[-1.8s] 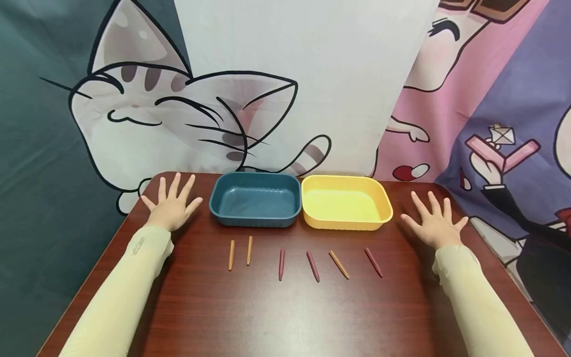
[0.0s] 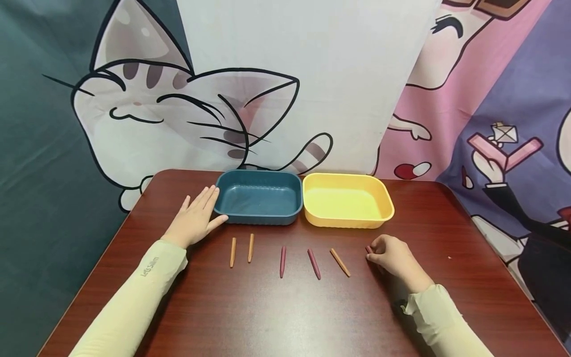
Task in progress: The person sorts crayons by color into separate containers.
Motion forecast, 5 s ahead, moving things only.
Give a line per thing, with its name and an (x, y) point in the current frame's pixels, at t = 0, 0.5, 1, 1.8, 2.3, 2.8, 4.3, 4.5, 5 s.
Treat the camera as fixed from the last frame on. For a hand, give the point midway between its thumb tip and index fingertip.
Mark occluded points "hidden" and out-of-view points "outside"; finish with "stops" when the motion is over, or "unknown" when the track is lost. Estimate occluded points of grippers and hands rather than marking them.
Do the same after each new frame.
red crayon: (371, 253) (370, 252) (366, 247) (354, 252) (338, 243) (321, 235) (290, 193) (287, 192) (284, 195)
right hand: (371, 256) (370, 255) (368, 251) (355, 239) (336, 234) (320, 226) (288, 185) (283, 185) (280, 189)

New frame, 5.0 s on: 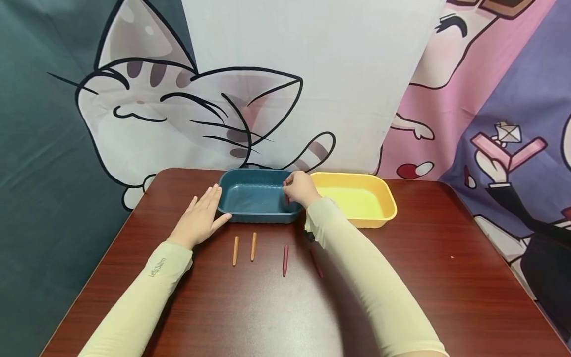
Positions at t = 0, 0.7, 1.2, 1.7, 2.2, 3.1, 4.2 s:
red crayon: (286, 194) (281, 200) (278, 203) stops
orange crayon: (343, 262) (343, 262) (343, 262) (343, 262) (343, 262) (343, 262) (335, 247)
right hand: (283, 188) (281, 196) (281, 189) (293, 198) (315, 225) (337, 252) (336, 249)

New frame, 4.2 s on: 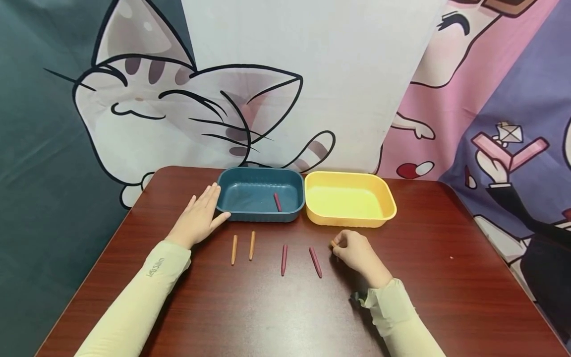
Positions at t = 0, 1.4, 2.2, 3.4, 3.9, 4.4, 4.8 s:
orange crayon: (335, 247) (340, 229) (359, 201) (363, 195) (365, 197) (365, 200) (366, 202)
right hand: (335, 249) (338, 219) (357, 192) (366, 200) (369, 201) (366, 196) (359, 197)

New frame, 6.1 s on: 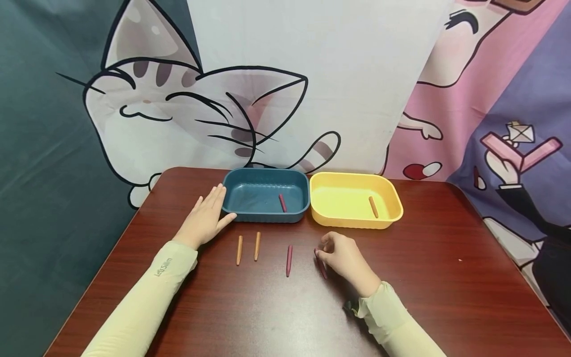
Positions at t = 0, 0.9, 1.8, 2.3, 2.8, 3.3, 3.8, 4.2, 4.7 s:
red crayon: (320, 265) (317, 255) (316, 253) (308, 242) (299, 220) (289, 197) (279, 192) (272, 194) (269, 200)
right hand: (319, 250) (318, 258) (314, 245) (306, 233) (297, 209) (287, 187) (278, 183) (269, 187) (266, 196)

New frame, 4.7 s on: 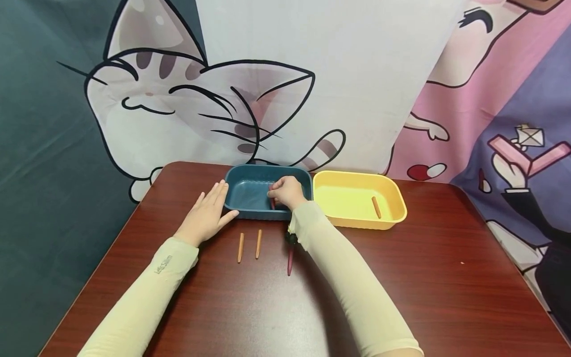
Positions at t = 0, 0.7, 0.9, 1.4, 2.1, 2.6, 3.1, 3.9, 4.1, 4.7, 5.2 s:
red crayon: (290, 260) (290, 260) (290, 260) (290, 260) (290, 260) (290, 260) (290, 260) (294, 253) (293, 251) (293, 248) (289, 240)
right hand: (269, 194) (273, 194) (272, 190) (278, 192) (287, 219) (292, 237) (290, 252) (294, 253) (291, 250) (285, 237) (281, 231)

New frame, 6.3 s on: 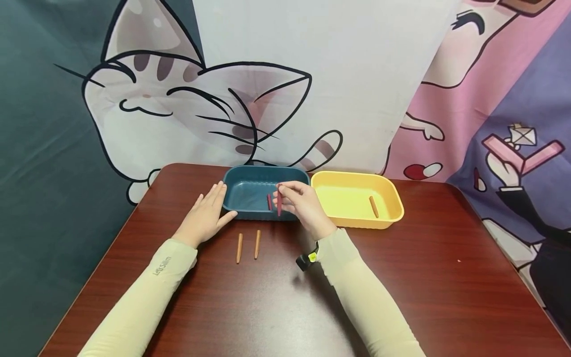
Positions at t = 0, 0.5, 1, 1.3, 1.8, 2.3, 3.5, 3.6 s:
red crayon: (279, 200) (267, 193) (258, 195) (257, 199) stops
right hand: (276, 188) (265, 180) (256, 184) (254, 191) (260, 195) (257, 191) (260, 230) (259, 232)

